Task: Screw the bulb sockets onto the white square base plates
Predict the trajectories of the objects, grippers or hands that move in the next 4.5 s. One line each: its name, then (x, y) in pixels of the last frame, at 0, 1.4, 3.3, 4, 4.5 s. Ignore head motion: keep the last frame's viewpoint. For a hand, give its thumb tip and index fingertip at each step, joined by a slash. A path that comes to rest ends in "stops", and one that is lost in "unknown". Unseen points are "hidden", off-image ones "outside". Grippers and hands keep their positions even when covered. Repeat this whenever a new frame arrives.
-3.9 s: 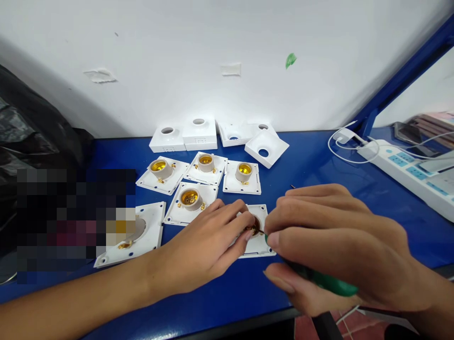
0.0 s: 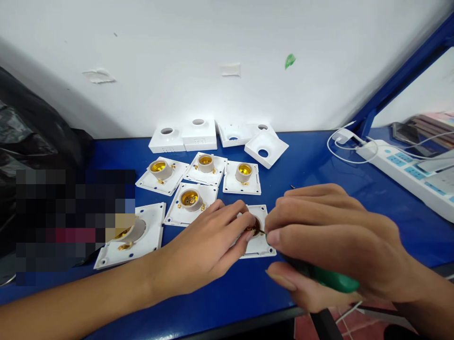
green and black screwdriver: (312, 271) (297, 204) (328, 216) (303, 175) (300, 181)
bulb socket with brass lining: (251, 227) (250, 230) (246, 234) stops
left hand: (252, 231)/(260, 230) (251, 241)/(257, 227) (240, 228)/(245, 235) (239, 227)/(239, 239) (236, 225)/(238, 236)
right hand: (270, 258)/(271, 249) (263, 217)/(282, 186) unknown

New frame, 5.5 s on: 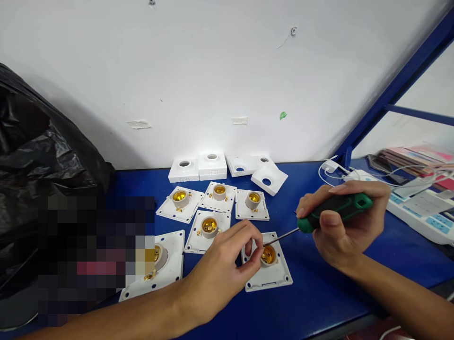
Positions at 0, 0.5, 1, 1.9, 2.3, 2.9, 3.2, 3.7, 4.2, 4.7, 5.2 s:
green and black screwdriver: (323, 215) (325, 218) (331, 230) (339, 244) (333, 246) (328, 242) (311, 241) (319, 237) (315, 243) (330, 235) (316, 230)
left hand: (256, 250)/(262, 257) (256, 251)/(263, 252) (256, 251)/(264, 249) (256, 254)/(267, 259) (258, 255)/(267, 260) (265, 265)/(272, 251) (269, 269)/(272, 251) (264, 272)/(275, 253) (265, 272)/(275, 257) (266, 271)/(274, 249) (265, 271)/(275, 246)
right hand: (321, 215)/(337, 195) (323, 222)/(343, 198) (321, 244)/(363, 212) (308, 254)/(334, 233) (302, 253)/(320, 245) (308, 243)/(322, 236) (283, 246)/(299, 237) (295, 234)/(309, 228) (293, 246)/(307, 236) (315, 233)/(332, 221) (294, 228)/(310, 222)

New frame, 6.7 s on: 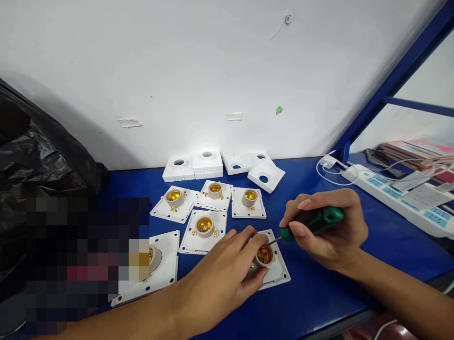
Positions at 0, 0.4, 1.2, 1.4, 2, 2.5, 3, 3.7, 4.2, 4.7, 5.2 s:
green and black screwdriver: (306, 225) (305, 225) (304, 226) (311, 225) (305, 226) (302, 228) (307, 226) (307, 224) (305, 224) (301, 221) (304, 212)
left hand: (262, 270)/(271, 246) (262, 270)/(272, 245) (264, 269)/(271, 259) (264, 268)/(270, 257) (261, 269)/(265, 251) (261, 269)/(268, 249) (261, 269)/(268, 250) (260, 270)/(268, 251) (261, 268)/(269, 250) (261, 270)/(268, 253) (262, 267)/(270, 249)
right hand: (283, 228)/(304, 213) (280, 229)/(300, 213) (280, 229)/(298, 218) (284, 228)/(307, 211) (280, 229)/(299, 216) (278, 231)/(295, 219) (286, 230)/(304, 218) (283, 226)/(306, 211) (281, 224)/(302, 212) (278, 222)/(296, 208) (288, 207)/(306, 198)

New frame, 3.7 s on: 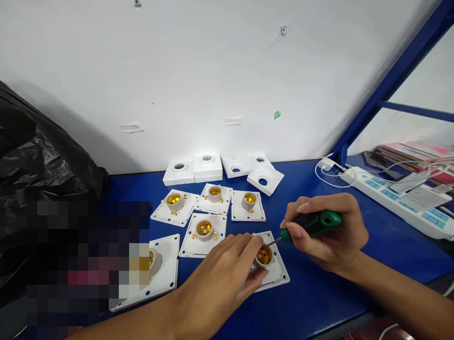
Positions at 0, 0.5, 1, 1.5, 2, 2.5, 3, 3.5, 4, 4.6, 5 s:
green and black screwdriver: (305, 227) (303, 226) (300, 224) (302, 215) (305, 206) (305, 206) (304, 209) (310, 210) (307, 217) (305, 216) (301, 218)
left hand: (261, 273)/(268, 254) (261, 272)/(268, 253) (261, 274)/(268, 256) (263, 271)/(270, 252) (261, 258)/(271, 255) (253, 251)/(256, 265) (255, 251)/(255, 267) (256, 255)/(257, 269) (255, 257)/(259, 269) (265, 277)/(266, 246) (263, 273)/(265, 253)
right hand: (282, 229)/(303, 214) (280, 227)/(300, 215) (277, 225)/(294, 211) (286, 210)/(304, 202) (302, 184)/(313, 183) (307, 179)/(315, 179) (300, 187)/(315, 184) (306, 191)/(322, 187) (298, 202)/(319, 194) (289, 206)/(307, 199) (283, 214)/(300, 204)

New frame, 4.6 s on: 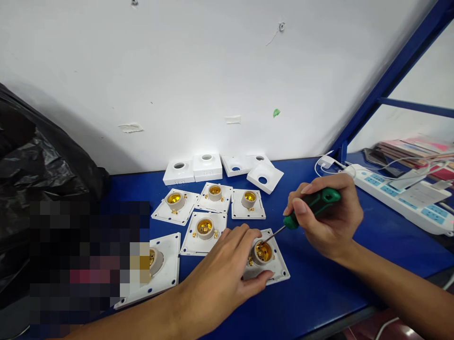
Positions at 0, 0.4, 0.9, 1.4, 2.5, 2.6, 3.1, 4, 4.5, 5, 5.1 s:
green and black screwdriver: (304, 212) (299, 215) (294, 219) (286, 210) (283, 233) (284, 230) (288, 223) (286, 220) (309, 196) (304, 172) (303, 172)
bulb socket with brass lining: (262, 253) (262, 252) (263, 252) (262, 253) (263, 254) (263, 255) (263, 254) (263, 254) (263, 254) (259, 262) (259, 264)
white square base plate: (265, 260) (265, 260) (265, 260) (265, 260) (265, 260) (265, 260) (265, 260) (265, 260) (265, 260) (260, 270) (260, 272)
left hand: (265, 273)/(266, 244) (262, 270)/(265, 250) (262, 266)/(265, 248) (262, 266)/(265, 251) (264, 268)/(264, 256) (265, 267)/(265, 254) (264, 265)/(265, 254) (263, 266)/(267, 251) (261, 266)/(264, 249) (265, 267)/(258, 261) (265, 270)/(254, 263)
right hand: (288, 204)/(305, 196) (282, 212)/(299, 201) (279, 230)/(285, 204) (272, 226)/(279, 190) (274, 248)/(270, 220) (273, 243)/(270, 229) (272, 238)/(281, 204) (268, 235)/(281, 203) (300, 190)/(310, 166) (290, 168)/(291, 162) (290, 168)/(290, 162)

